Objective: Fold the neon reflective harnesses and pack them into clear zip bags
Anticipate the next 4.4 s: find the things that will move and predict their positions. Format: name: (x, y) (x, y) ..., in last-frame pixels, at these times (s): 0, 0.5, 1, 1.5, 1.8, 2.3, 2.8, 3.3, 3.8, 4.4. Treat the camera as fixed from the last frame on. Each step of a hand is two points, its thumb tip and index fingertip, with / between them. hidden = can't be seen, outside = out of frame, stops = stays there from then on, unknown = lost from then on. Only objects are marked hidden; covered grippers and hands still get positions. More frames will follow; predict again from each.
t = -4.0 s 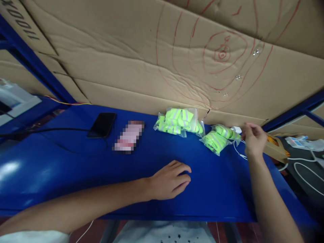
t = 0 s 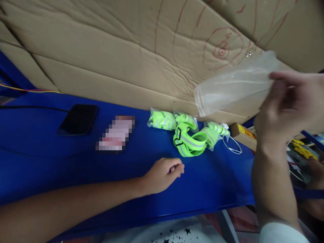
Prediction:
clear zip bag: (234, 84) (213, 121) (219, 121) stops
clear zip bag: (161, 119) (161, 119) (161, 119) (161, 119) (192, 119) (201, 159) (187, 172) (186, 173) (188, 172) (189, 167)
neon reflective harness: (189, 142) (189, 142) (170, 150) (186, 154) (184, 145) (178, 139) stops
neon reflective harness: (163, 119) (163, 119) (163, 119) (163, 119) (191, 119) (197, 160) (189, 163) (190, 163) (191, 163) (190, 159)
left hand: (183, 165)/(183, 176) (180, 165)/(185, 166) (186, 194)/(189, 195) (186, 188)/(194, 178) (186, 177)/(189, 157) (189, 200)/(188, 195) (188, 180)/(179, 186) (188, 186)/(179, 188) (190, 177)/(186, 186) (181, 172)/(171, 182)
right hand: (269, 85)/(258, 78) (228, 116)/(229, 115) (171, 160)/(163, 148) unknown

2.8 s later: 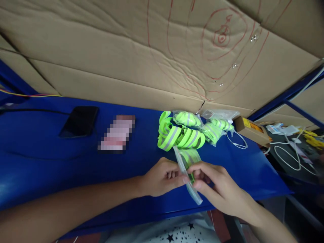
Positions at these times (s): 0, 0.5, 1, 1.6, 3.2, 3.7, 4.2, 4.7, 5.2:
clear zip bag: (188, 170) (188, 170) (190, 170) (190, 165) (221, 95) (180, 99) (164, 110) stops
clear zip bag: (187, 119) (187, 119) (187, 119) (187, 119) (187, 119) (187, 119) (191, 109) (199, 168) (190, 166)
neon reflective harness: (190, 160) (192, 160) (193, 160) (192, 156) (204, 117) (203, 161) stops
neon reflective harness: (187, 119) (187, 119) (187, 119) (187, 119) (187, 119) (187, 119) (191, 109) (193, 160) (191, 157)
left hand: (189, 178)/(181, 184) (189, 184)/(181, 186) (190, 175)/(187, 184) (182, 170)/(173, 180) (190, 173)/(191, 174) (189, 177)/(189, 181) (190, 183)/(191, 184) (194, 202)/(189, 184) (186, 180)/(181, 183)
right hand: (193, 184)/(189, 179) (183, 178)/(184, 178) (185, 180)/(184, 180) (187, 170)/(188, 172) (253, 60)/(259, 66) (204, 90)/(203, 99) (196, 112)/(202, 111) (205, 153)/(205, 150) (188, 192)/(190, 183)

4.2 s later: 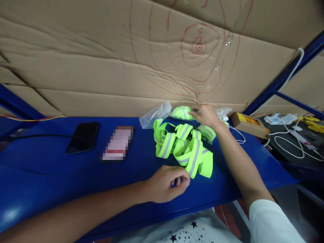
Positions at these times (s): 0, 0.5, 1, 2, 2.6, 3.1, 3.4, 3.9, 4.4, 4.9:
clear zip bag: (182, 113) (190, 165) (184, 166) (184, 163) (194, 154) (210, 88) (200, 100) (223, 72) (181, 125) (181, 125)
clear zip bag: (207, 133) (207, 133) (207, 133) (207, 133) (207, 133) (207, 133) (207, 133) (207, 133) (207, 133) (213, 129)
neon reflective harness: (182, 113) (186, 160) (186, 157) (185, 156) (198, 157) (200, 100) (201, 115) (186, 120) stops
neon reflective harness: (207, 133) (207, 133) (207, 133) (207, 133) (207, 133) (207, 133) (207, 133) (207, 133) (207, 133) (213, 129)
left hand: (188, 182)/(190, 183) (191, 200)/(186, 182) (182, 179)/(179, 183) (175, 172)/(175, 180) (181, 183)/(188, 182) (190, 193)/(190, 198) (191, 198)/(189, 200) (190, 196)/(191, 199) (189, 208)/(195, 204) (191, 214)/(202, 202)
right hand: (188, 114)/(193, 112) (196, 151)/(197, 148) (184, 190)/(185, 181) (195, 170)/(196, 175) (211, 134)/(214, 136) (216, 79)/(217, 82) (206, 84)/(210, 85) (246, 51)/(245, 55) (205, 115)/(206, 121) (218, 124)/(215, 125)

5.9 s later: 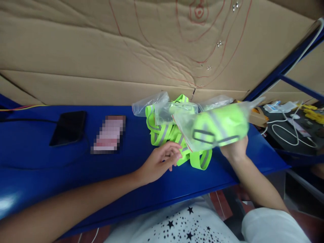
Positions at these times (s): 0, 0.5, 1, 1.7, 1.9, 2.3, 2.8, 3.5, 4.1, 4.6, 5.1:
clear zip bag: (216, 103) (216, 103) (216, 103) (216, 103) (216, 103) (216, 103) (216, 103) (216, 103) (216, 103) (231, 103) (251, 104)
clear zip bag: (149, 104) (149, 104) (149, 104) (149, 104) (149, 104) (149, 104) (149, 104) (149, 104) (149, 104) (149, 104) (135, 88)
clear zip bag: (175, 111) (175, 111) (175, 111) (175, 111) (175, 111) (175, 111) (175, 111) (175, 111) (175, 111) (175, 111) (161, 92)
clear zip bag: (215, 126) (193, 129) (188, 147) (184, 144) (189, 143) (187, 145) (197, 80) (202, 47) (232, 133) (230, 133) (236, 123)
neon reflective harness: (219, 126) (197, 125) (192, 143) (187, 140) (190, 140) (190, 141) (195, 86) (168, 108) stops
left hand: (182, 154)/(181, 151) (183, 158)/(183, 161) (184, 157)/(183, 162) (186, 162)/(182, 169) (185, 162)/(179, 169) (180, 152)/(181, 155) (184, 179)/(188, 178) (187, 137)/(200, 135) (193, 169)/(201, 162) (187, 150)/(193, 143) (152, 90)/(153, 88)
right hand: (228, 122)/(221, 119) (200, 125)/(201, 126) (210, 149)/(211, 145) (186, 162)/(188, 165) (196, 150)/(198, 153) (199, 128)/(201, 130) (208, 61)/(212, 64) (241, 14)/(243, 19) (244, 112)/(248, 104) (234, 113)/(232, 109) (244, 121)/(243, 120)

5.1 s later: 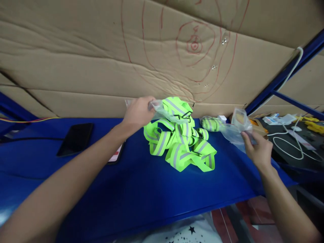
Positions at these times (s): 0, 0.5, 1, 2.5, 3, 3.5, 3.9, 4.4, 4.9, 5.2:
clear zip bag: (139, 105) (190, 152) hidden hidden hidden hidden hidden hidden hidden hidden
clear zip bag: (162, 109) (202, 149) hidden hidden hidden hidden hidden hidden hidden hidden
left hand: (154, 106)/(155, 104) (206, 178)/(215, 174) (173, 219)/(182, 204) (166, 166)/(152, 147) (180, 204)/(170, 170) (171, 211)/(191, 202) (169, 198)/(172, 177) (174, 197)/(186, 181) (169, 183)/(177, 179) (169, 189)/(177, 189)

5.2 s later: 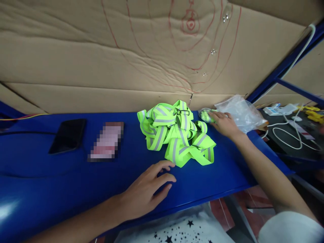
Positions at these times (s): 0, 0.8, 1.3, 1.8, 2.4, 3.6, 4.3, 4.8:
clear zip bag: (208, 116) (177, 138) (178, 141) (181, 141) (183, 143) (209, 74) (226, 55) (234, 115)
neon reflective harness: (208, 116) (179, 135) (181, 136) (183, 136) (187, 136) (194, 104) (205, 118) (205, 118)
left hand: (167, 183)/(175, 182) (164, 156)/(169, 158) (170, 156)/(171, 159) (175, 157)/(174, 161) (171, 158)/(167, 164) (177, 161)/(178, 163) (178, 165)/(179, 166) (178, 165)/(179, 169)
right hand: (210, 122)/(211, 114) (186, 137)/(192, 120) (173, 159)/(172, 160) (174, 159)/(176, 160) (195, 143)/(195, 145) (243, 28)/(232, 45) (270, 29)/(259, 42) (245, 106)/(250, 92)

